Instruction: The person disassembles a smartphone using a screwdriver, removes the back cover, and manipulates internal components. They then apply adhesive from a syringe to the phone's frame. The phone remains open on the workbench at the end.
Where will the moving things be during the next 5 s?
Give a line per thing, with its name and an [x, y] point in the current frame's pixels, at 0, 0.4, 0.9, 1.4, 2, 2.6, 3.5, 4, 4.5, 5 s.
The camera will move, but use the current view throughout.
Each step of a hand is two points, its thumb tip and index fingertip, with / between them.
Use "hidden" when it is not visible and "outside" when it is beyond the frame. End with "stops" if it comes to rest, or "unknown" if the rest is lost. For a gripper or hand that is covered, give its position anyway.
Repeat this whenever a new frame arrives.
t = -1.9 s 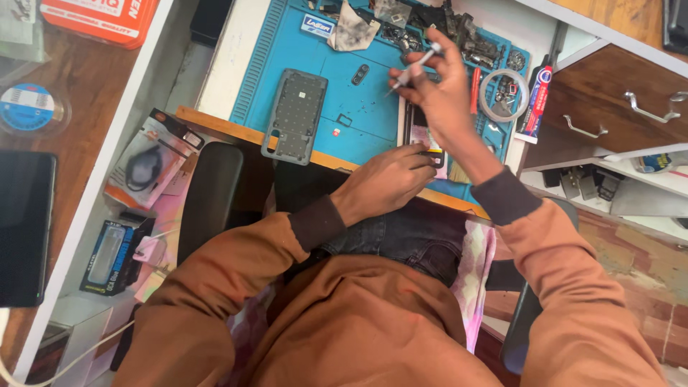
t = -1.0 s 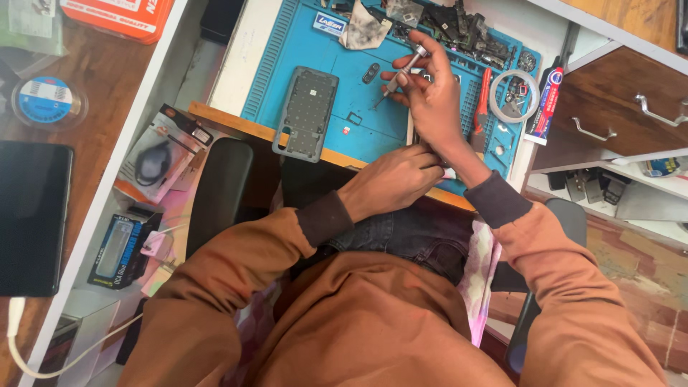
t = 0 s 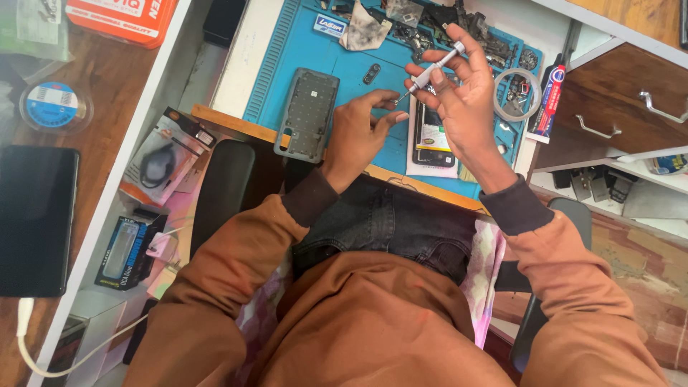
silver precision screwdriver: [432, 71] [435, 73] [442, 71] [445, 71] [456, 71] [457, 71] [460, 73] [509, 66] [484, 62] [465, 60]
left hand: [406, 114]/[396, 94] [405, 109]/[400, 104] [405, 106]/[402, 98] [401, 107]/[402, 99] [399, 100]/[407, 90] [404, 102]/[411, 97] [404, 103]/[411, 98] [407, 106]/[409, 105] [424, 123]/[423, 119] [423, 125]/[421, 121]
right hand: [433, 71]/[451, 29] [433, 75]/[454, 29] [441, 73]/[466, 25] [447, 72]/[472, 26] [461, 70]/[490, 23] [458, 75]/[493, 24] [457, 84]/[504, 27] [511, 65]/[551, 30] [481, 64]/[525, 35] [456, 66]/[485, 30]

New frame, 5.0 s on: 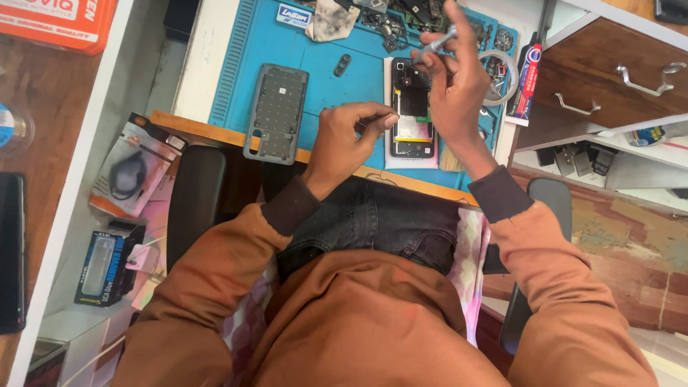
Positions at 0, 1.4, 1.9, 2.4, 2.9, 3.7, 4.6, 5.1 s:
silver precision screwdriver: [433, 46] [425, 40] [449, 74] [431, 87] [452, 74] [386, 123] [473, 60] [468, 61]
left hand: [394, 117]/[393, 112] [397, 146]/[398, 139] [386, 113]/[386, 107] [387, 114]/[390, 105] [385, 111]/[388, 104] [366, 94]/[366, 92] [385, 150]/[397, 145] [384, 147]/[399, 139]
right hand: [425, 53]/[451, 13] [423, 54]/[429, 9] [444, 79]/[491, 35] [424, 94]/[472, 47] [446, 83]/[497, 38] [380, 136]/[385, 84] [470, 53]/[503, 29] [459, 56]/[494, 25]

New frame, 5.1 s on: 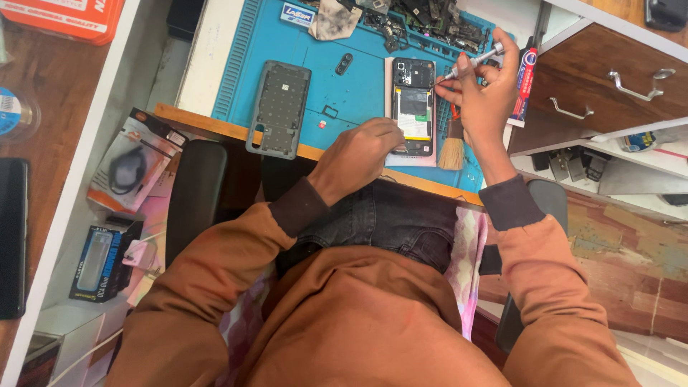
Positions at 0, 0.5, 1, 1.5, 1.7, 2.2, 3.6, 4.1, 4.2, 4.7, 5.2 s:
silver precision screwdriver: [470, 65] [469, 65] [467, 65] [475, 65] [474, 63] [532, 108] [476, 71] [474, 72] [473, 72] [472, 73] [452, 69]
left hand: [385, 148]/[400, 140] [388, 149]/[399, 144] [409, 112]/[415, 105] [410, 106]/[424, 98] [405, 110]/[430, 89] [459, 137]/[481, 126] [417, 102]/[419, 93] [417, 104]/[419, 94] [417, 104]/[418, 95] [417, 106]/[418, 95] [387, 123]/[395, 120]
right hand: [461, 59]/[496, 29] [460, 58]/[495, 29] [459, 57]/[493, 30] [467, 56]/[503, 29] [465, 57]/[503, 28] [521, 106]/[562, 82] [465, 67]/[509, 34] [462, 65]/[505, 35] [462, 65]/[505, 35] [460, 69]/[503, 36] [448, 80]/[456, 39]

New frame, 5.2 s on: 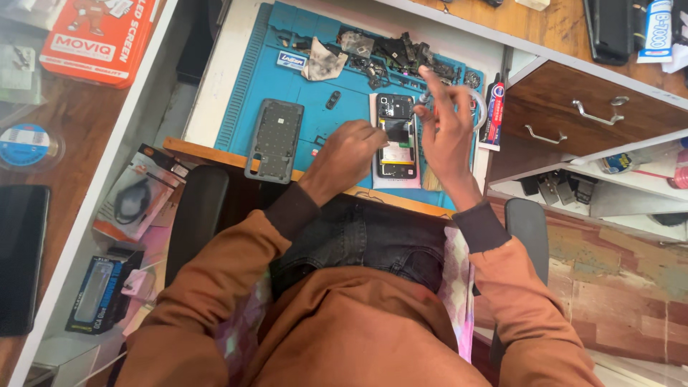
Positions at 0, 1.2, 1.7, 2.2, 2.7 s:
silver precision screwdriver: [425, 97] [433, 98] [406, 109] [408, 109] [408, 96]
left hand: [375, 146]/[381, 142] [375, 135]/[371, 131] [373, 137]/[371, 133] [373, 138]/[370, 134] [372, 139]/[367, 137]
right hand: [423, 106]/[424, 73] [419, 106]/[444, 67] [397, 117]/[434, 71] [400, 116]/[438, 71] [400, 101]/[431, 61]

